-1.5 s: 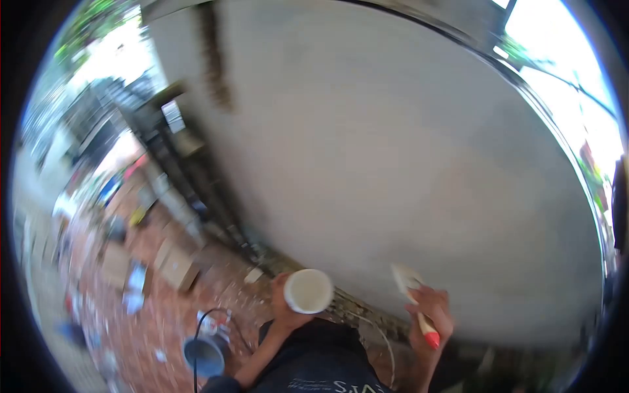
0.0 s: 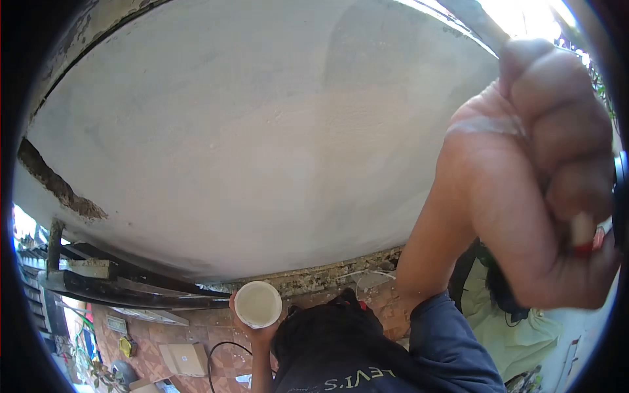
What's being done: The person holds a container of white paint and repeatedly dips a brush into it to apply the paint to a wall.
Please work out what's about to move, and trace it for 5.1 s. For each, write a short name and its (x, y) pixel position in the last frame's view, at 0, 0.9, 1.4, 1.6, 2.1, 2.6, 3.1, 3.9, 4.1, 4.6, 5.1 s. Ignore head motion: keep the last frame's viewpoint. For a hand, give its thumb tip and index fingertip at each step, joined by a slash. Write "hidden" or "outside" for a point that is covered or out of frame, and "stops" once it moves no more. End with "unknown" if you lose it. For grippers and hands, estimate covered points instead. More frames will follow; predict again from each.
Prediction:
white paint container: (258, 305) (254, 312) (258, 319) (254, 321) (253, 322) (254, 314) (259, 309) (315, 295) (329, 297) (345, 284) (368, 281)
paintbrush with red-tipped wooden handle: (550, 157) (347, 225) (496, 152) (430, 161) (430, 174) (390, 217) (523, 132) (467, 176) (413, 225) (557, 147) (511, 182)
left hand: (278, 310)/(235, 296) (275, 316)/(232, 305) (279, 322)/(238, 310) (273, 325)/(237, 317) (273, 326)/(236, 319) (273, 316)/(236, 307) (273, 310)/(239, 305) (334, 300)/(294, 288) (344, 301)/(310, 291) (356, 289)/(327, 276) (381, 288)/(357, 274)
right hand: (598, 240)/(553, 184) (353, 247)/(362, 251) (576, 286)/(501, 250) (523, 219)/(447, 212) (473, 191)/(447, 210) (382, 228)/(396, 243) (577, 227)/(519, 191) (484, 221)/(462, 217) (410, 237)/(416, 241) (581, 212)/(547, 185) (522, 195)/(502, 200)

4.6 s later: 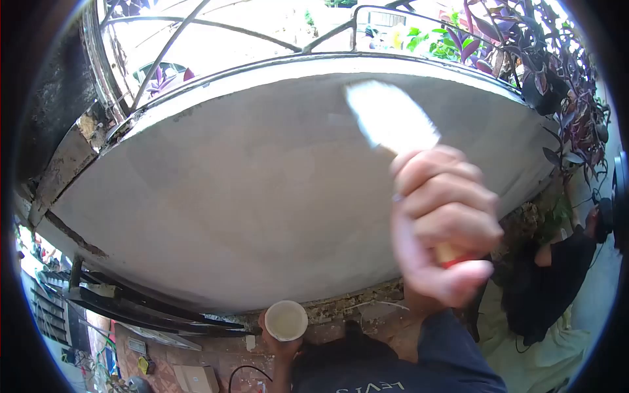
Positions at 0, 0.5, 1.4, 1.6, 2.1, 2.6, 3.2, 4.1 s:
white paint container: (286, 321) (309, 320) (326, 320) (331, 320) (337, 320) (333, 322) (322, 328) (302, 384)
paintbrush with red-tipped wooden handle: (415, 159) (416, 220) (502, 173) (423, 218) (501, 187) (419, 239) (425, 278) (377, 382)
left hand: (300, 327)/(265, 312) (325, 327)/(296, 313) (342, 323)/(314, 315) (347, 324)/(317, 315) (352, 323)/(323, 312) (347, 325)/(321, 314) (339, 332)/(312, 321) (319, 392)/(298, 377)
right hand: (477, 300)/(419, 235) (424, 240)/(412, 244) (549, 259)/(501, 226) (421, 255)/(424, 251) (535, 251)/(495, 226) (423, 248)/(419, 251) (423, 274)/(421, 281) (387, 373)/(383, 373)

